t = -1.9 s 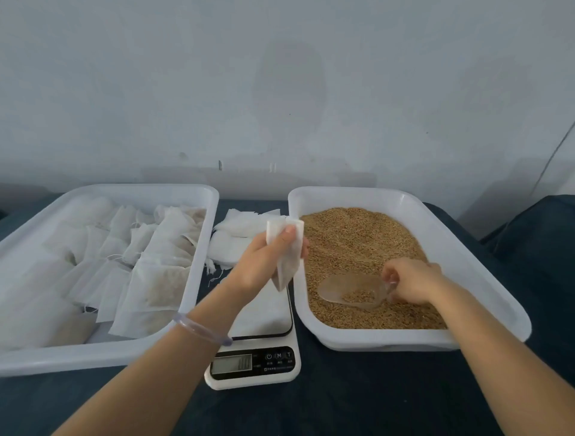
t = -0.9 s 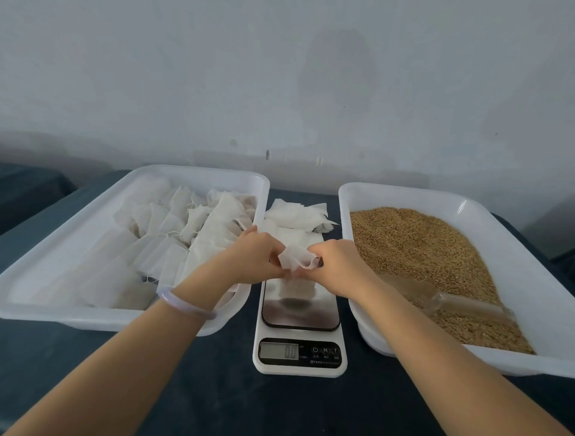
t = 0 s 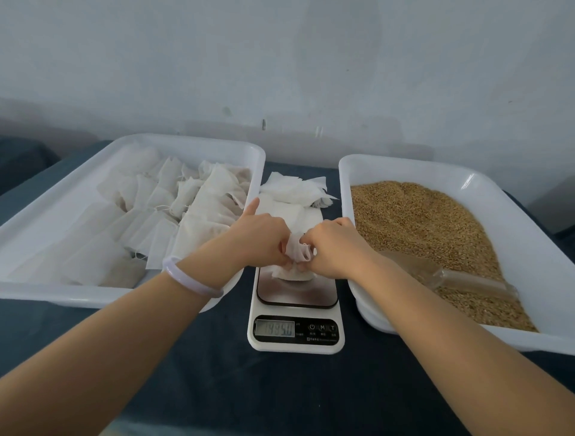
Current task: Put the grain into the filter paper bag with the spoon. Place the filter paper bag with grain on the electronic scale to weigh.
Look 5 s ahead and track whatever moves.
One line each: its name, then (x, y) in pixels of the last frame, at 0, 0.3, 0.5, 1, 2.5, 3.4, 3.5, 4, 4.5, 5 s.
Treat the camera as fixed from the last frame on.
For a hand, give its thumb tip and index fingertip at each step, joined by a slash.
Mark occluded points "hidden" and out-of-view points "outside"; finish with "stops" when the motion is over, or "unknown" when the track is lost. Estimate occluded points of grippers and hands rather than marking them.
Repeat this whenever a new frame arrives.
white filter paper bag: (296, 258) (298, 248) (298, 246) (299, 246) (217, 191) (215, 189) (215, 183) (223, 180) stops
white filter paper bag: hidden hidden hidden hidden hidden hidden hidden hidden (298, 213) (318, 181)
left hand: (293, 253)/(275, 253) (295, 250)/(287, 235) (294, 245)/(291, 226) (294, 244)/(290, 227) (211, 212)/(202, 207) (200, 213)/(195, 203) (202, 202)/(194, 186) (283, 209)/(288, 209) (285, 212)/(287, 213) (310, 181)/(319, 187)
right hand: (296, 257)/(314, 259) (292, 251)/(302, 228) (293, 251)/(300, 208) (292, 249)/(302, 195) (225, 216)/(223, 216) (220, 207)/(216, 217) (231, 182)/(221, 181) (288, 220)/(284, 214) (307, 205)/(303, 210) (331, 189)/(313, 193)

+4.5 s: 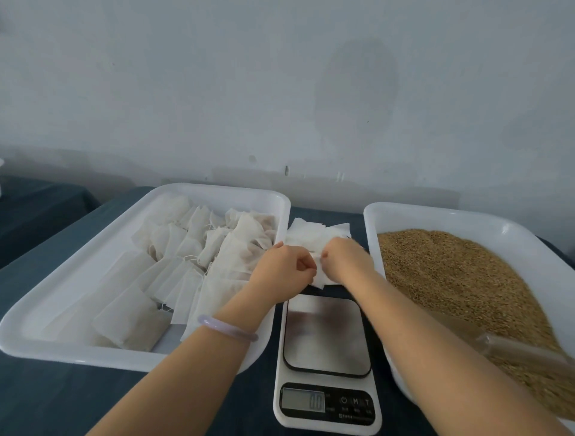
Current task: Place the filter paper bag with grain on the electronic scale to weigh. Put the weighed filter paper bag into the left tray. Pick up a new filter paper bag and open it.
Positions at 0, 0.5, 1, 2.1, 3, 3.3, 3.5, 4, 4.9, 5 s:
clear plastic scoop: (474, 337) (474, 337) (474, 337) (474, 337) (474, 337) (474, 337) (474, 337) (457, 336) (427, 291) (432, 292)
white filter paper bag: (323, 265) (348, 240) (328, 283) (334, 284) (329, 300) (333, 292) (328, 301) (325, 286) stops
left hand: (312, 267)/(314, 268) (340, 242)/(348, 246) (336, 272)/(332, 270) (358, 297)/(340, 246) (339, 304)/(347, 296) (342, 323)/(351, 306) (350, 315)/(357, 307) (345, 304)/(342, 295) stops
right hand: (332, 258)/(328, 262) (361, 248)/(342, 251) (341, 278)/(340, 253) (361, 278)/(340, 275) (345, 279)/(343, 298) (349, 273)/(360, 301) (344, 279)/(346, 306) (490, 355)/(475, 333) (455, 306)/(445, 294) (459, 311)/(450, 297)

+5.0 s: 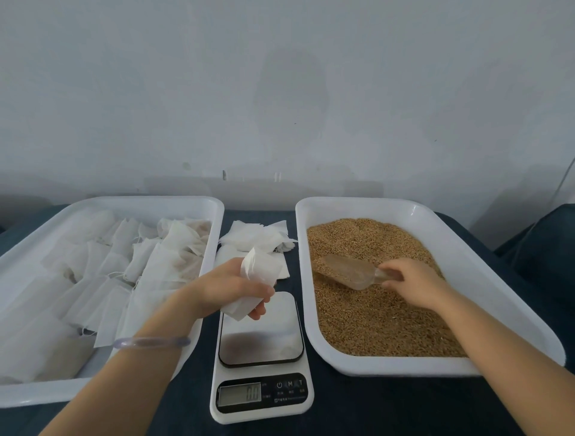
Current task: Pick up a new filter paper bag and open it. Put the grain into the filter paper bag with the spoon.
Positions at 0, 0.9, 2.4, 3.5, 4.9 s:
clear plastic scoop: (358, 272) (423, 267) (419, 276) (402, 265) (398, 283)
white filter paper bag: (252, 281) (323, 263) (359, 307) (338, 303) (335, 305)
left hand: (272, 295)/(269, 288) (354, 280)/(332, 252) (392, 311)/(364, 275) (356, 301)/(337, 276) (330, 271)/(328, 288)
right hand: (379, 285)/(372, 274) (457, 282)/(446, 254) (447, 254)/(418, 244) (426, 266)/(419, 267) (434, 287)/(417, 263)

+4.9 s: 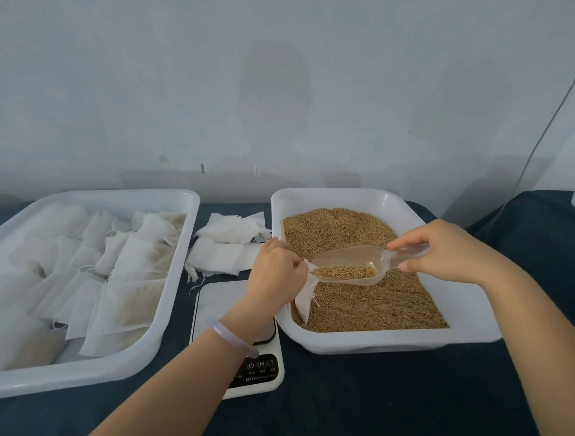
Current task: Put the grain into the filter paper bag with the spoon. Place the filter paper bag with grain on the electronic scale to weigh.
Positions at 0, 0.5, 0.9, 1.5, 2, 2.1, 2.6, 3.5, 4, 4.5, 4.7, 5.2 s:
clear plastic scoop: (359, 264) (362, 267) (355, 258) (360, 269) (360, 275) (352, 283) stops
white filter paper bag: (305, 289) (312, 287) (312, 286) (310, 286) (310, 269) (311, 259) (247, 272) (227, 298) stops
left hand: (300, 257)/(299, 273) (319, 254)/(316, 253) (314, 251)/(313, 250) (310, 250)/(310, 248) (304, 241)/(303, 239) (300, 232)/(298, 229) (247, 210)/(249, 218) (232, 297)/(217, 295) (232, 292)/(231, 289) (226, 295)/(226, 286) (227, 296)/(220, 292) (228, 294)/(228, 288)
right hand: (395, 268)/(380, 247) (392, 261)/(379, 244) (390, 239)/(369, 233) (391, 272)/(378, 253) (389, 293)/(381, 273) (375, 292)/(371, 269) (246, 271)/(247, 270) (229, 292)/(243, 299) (232, 290)/(236, 294) (227, 293)/(227, 282) (224, 293)/(227, 284) (232, 291)/(228, 284)

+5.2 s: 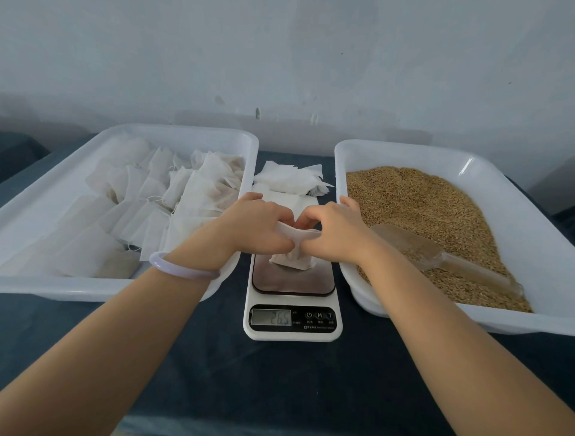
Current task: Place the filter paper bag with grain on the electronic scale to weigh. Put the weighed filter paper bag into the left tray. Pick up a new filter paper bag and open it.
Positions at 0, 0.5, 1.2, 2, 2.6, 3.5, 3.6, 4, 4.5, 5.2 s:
white filter paper bag: (295, 246) (296, 246) (294, 234) (210, 156) (221, 149) (219, 162) stops
white filter paper bag: hidden hidden hidden hidden hidden hidden hidden (285, 206) (303, 181) (299, 221)
left hand: (293, 240)/(290, 236) (299, 238)/(294, 235) (299, 235)/(283, 236) (216, 164)/(220, 178) (226, 170)/(230, 170) (288, 176)/(294, 177) (284, 190)/(290, 194) (274, 189)/(283, 188) (303, 185)/(301, 158) (316, 207)/(294, 225)
right hand: (298, 237)/(291, 231) (298, 235)/(293, 233) (298, 220)/(298, 225) (224, 174)/(213, 166) (227, 184)/(225, 171) (294, 216)/(288, 208) (297, 219)/(285, 206) (295, 204)/(292, 193) (322, 182)/(320, 189) (305, 210)/(311, 189)

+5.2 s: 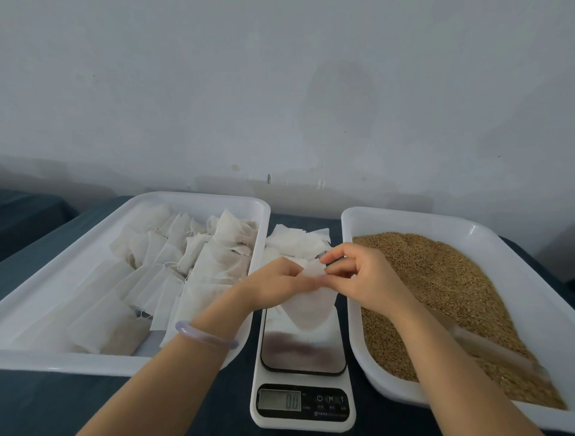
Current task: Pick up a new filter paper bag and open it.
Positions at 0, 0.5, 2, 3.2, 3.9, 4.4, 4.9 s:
white filter paper bag: (308, 295) (306, 289) (303, 286) (310, 279) (314, 277) (316, 284) (313, 286)
left hand: (325, 280)/(303, 297) (313, 283)/(309, 292) (304, 277)/(296, 276) (323, 291)/(314, 246) (310, 298)/(318, 273) (321, 313)/(328, 292) (316, 313)/(317, 298)
right hand: (314, 283)/(320, 264) (317, 285)/(327, 269) (319, 277)/(314, 255) (319, 278)/(343, 291) (324, 286)/(312, 279) (334, 285)/(316, 273) (402, 286)/(391, 260)

